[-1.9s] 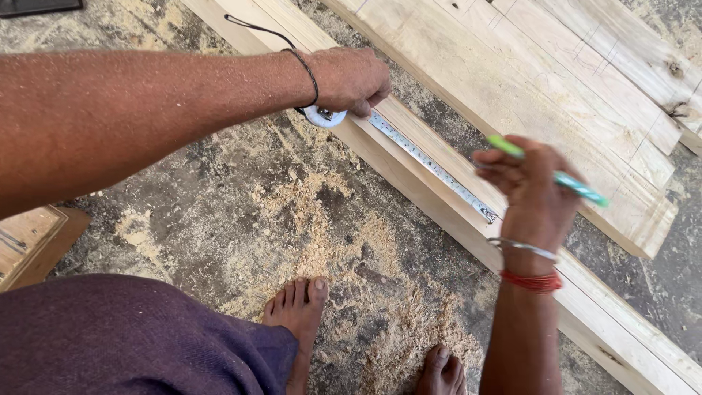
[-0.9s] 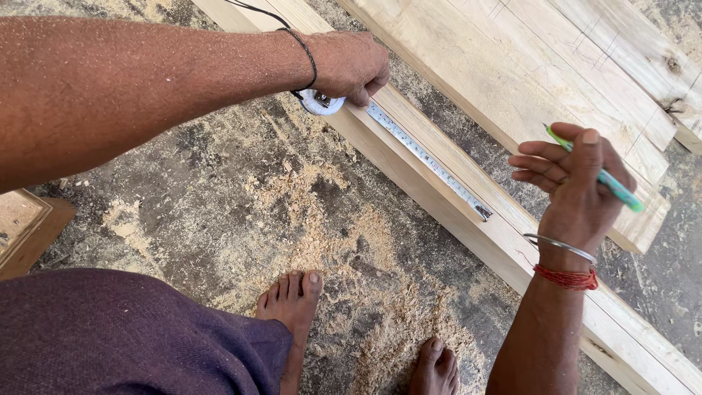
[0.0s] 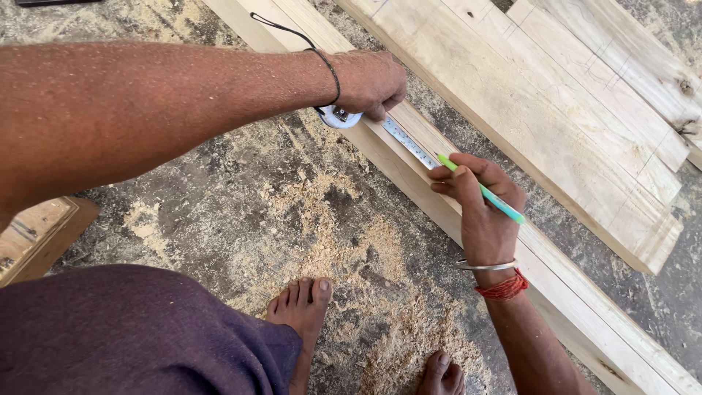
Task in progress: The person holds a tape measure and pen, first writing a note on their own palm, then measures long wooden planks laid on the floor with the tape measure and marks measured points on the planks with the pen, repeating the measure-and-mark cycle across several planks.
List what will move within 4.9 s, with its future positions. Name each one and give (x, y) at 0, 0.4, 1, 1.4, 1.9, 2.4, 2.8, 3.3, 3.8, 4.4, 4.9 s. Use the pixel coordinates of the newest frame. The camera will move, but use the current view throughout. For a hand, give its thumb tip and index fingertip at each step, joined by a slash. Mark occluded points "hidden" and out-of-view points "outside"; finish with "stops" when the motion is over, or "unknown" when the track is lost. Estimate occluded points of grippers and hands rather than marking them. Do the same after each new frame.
green pen: (482, 190) (473, 194) (458, 184) (461, 184) (457, 184) (455, 184) (467, 180) (507, 173) (462, 177) stops
right hand: (463, 166)/(451, 159) (455, 177)/(445, 166) (440, 172)/(435, 157) (443, 170)/(435, 160) (437, 170)/(433, 160) (436, 170)/(431, 161) (449, 165)/(438, 159) (484, 154)/(479, 142) (442, 170)/(445, 158) stops

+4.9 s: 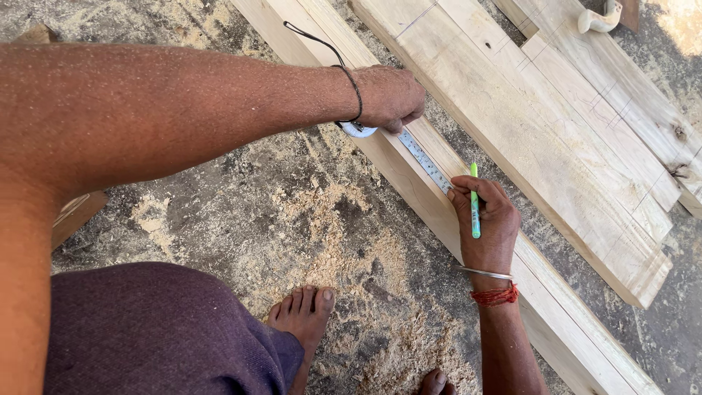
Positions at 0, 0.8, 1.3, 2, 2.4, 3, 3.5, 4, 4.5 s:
white and blue tape measure: (416, 149) (415, 148) (410, 142) (409, 139) (406, 137) stops
green pen: (475, 202) (474, 200) (452, 185) (457, 172) (456, 174) (442, 171) stops
right hand: (450, 190)/(455, 181) (465, 174)/(449, 173) (435, 172)/(431, 160) (446, 153)/(430, 151) (445, 155)/(430, 152) (425, 161)/(422, 150) stops

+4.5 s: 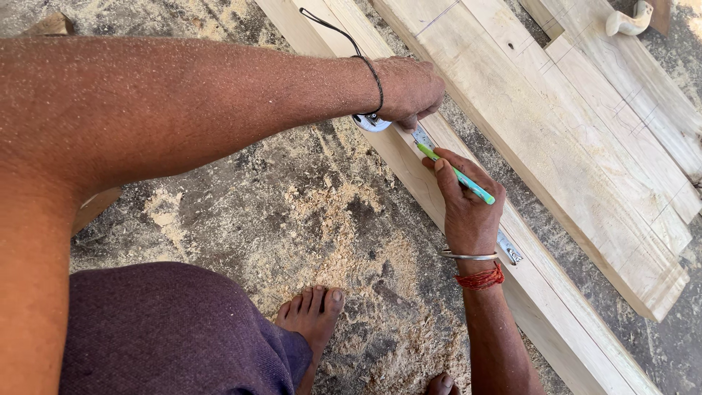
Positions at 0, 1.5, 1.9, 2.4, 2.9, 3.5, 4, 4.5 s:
white and blue tape measure: (421, 135) (446, 163) (430, 154) (416, 116) (380, 36) (327, 113) (328, 104) outside
green pen: (456, 173) (539, 217) (516, 221) (538, 195) (493, 133) (445, 164) (445, 181) (557, 123)
left hand: (405, 134)/(408, 119) (414, 126)/(417, 116) (402, 132)/(401, 122) (384, 91)/(373, 86) (356, 6)/outside (227, 242)/(217, 212) (218, 257)/(217, 231) outside
right hand: (440, 162)/(436, 151) (520, 226)/(524, 233) (499, 237)/(508, 234) (515, 217)/(511, 210) (468, 156)/(469, 166) (421, 165)/(419, 172) (421, 181)/(420, 190) (516, 141)/(521, 156)

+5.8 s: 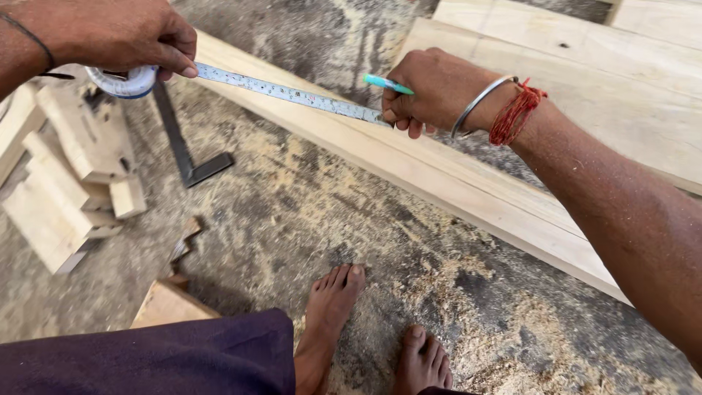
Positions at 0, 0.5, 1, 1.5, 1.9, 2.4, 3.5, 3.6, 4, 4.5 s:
white and blue tape measure: (230, 78) (205, 92) (360, 132) (401, 152) (409, 155) (405, 151) (398, 149) stops
green pen: (388, 84) (371, 92) (502, 176) (550, 204) (562, 208) (554, 201) (550, 200) stops
left hand: (188, 72)/(167, 73) (161, 86)/(141, 89) (331, 119)/(322, 118) (365, 136)/(357, 135) (369, 141)/(360, 137) (366, 137)/(358, 133) (360, 134)/(345, 130) stops
right hand: (386, 107)/(397, 115) (375, 111)/(385, 119) (488, 194)/(499, 206) (529, 213)/(538, 224) (537, 214)/(545, 218) (528, 212)/(538, 209) (523, 211)/(535, 213) (523, 211)/(535, 213) (525, 211)/(530, 209) (521, 210)/(533, 215)

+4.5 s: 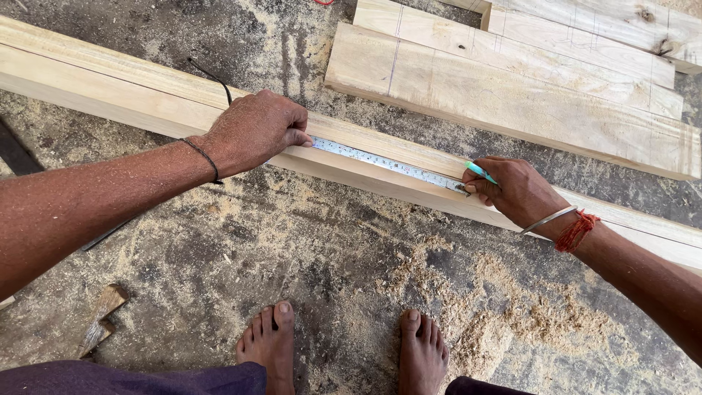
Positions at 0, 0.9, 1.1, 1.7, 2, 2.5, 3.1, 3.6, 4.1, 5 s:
green pen: (482, 172) (484, 171) (485, 171) (487, 171) (488, 172) (495, 162) (442, 147) (423, 159) stops
left hand: (307, 144)/(290, 142) (311, 151)/(292, 144) (312, 153)/(294, 146) (312, 153)/(294, 147) (310, 153)/(294, 147) (313, 152)/(296, 147) (315, 152)/(299, 145) stops
right hand: (465, 185)/(471, 187) (467, 186)/(471, 183) (468, 185)/(471, 183) (472, 186)/(471, 184) (472, 186)/(472, 185) (478, 175)/(475, 179) (422, 134)/(408, 145) (397, 155)/(384, 157) (395, 162)/(386, 159) (397, 163)/(389, 164)

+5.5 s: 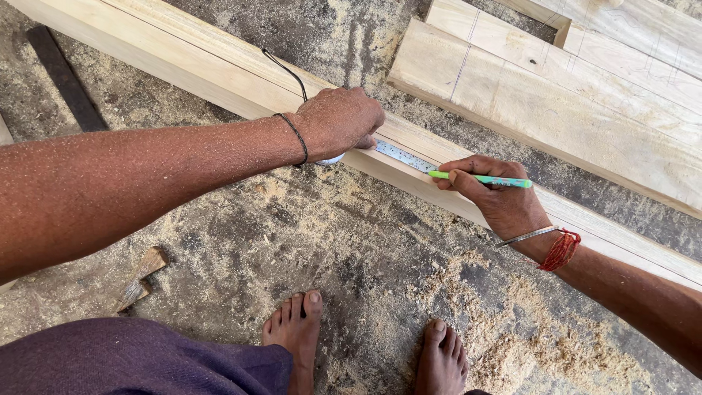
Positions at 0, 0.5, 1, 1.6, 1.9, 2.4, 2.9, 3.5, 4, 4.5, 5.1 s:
white and blue tape measure: (396, 154) (397, 154) (397, 154) (401, 154) (403, 156) (410, 158) (410, 159) (412, 159) (402, 155) (396, 153) (388, 150)
green pen: (480, 179) (479, 179) (478, 178) (486, 188) (488, 192) (496, 195) (498, 195) (505, 181) (471, 171) (452, 169) (451, 174)
left hand: (374, 149)/(359, 139) (374, 150)/(358, 139) (373, 149)/(360, 137) (374, 148)/(358, 138) (375, 148)/(361, 136) (382, 153)/(367, 137) (381, 153)/(367, 137) (384, 153)/(369, 141) (384, 154)/(370, 141) (387, 155)/(374, 139) (369, 149)/(352, 136)
right hand: (452, 175)/(442, 171) (448, 178)/(440, 173) (448, 178)/(439, 175) (463, 185)/(459, 176) (469, 188)/(464, 178) (477, 190)/(471, 180) (478, 191)/(471, 181) (479, 170)/(469, 161) (446, 160)/(429, 159) (428, 161)/(414, 152) (429, 163)/(416, 153)

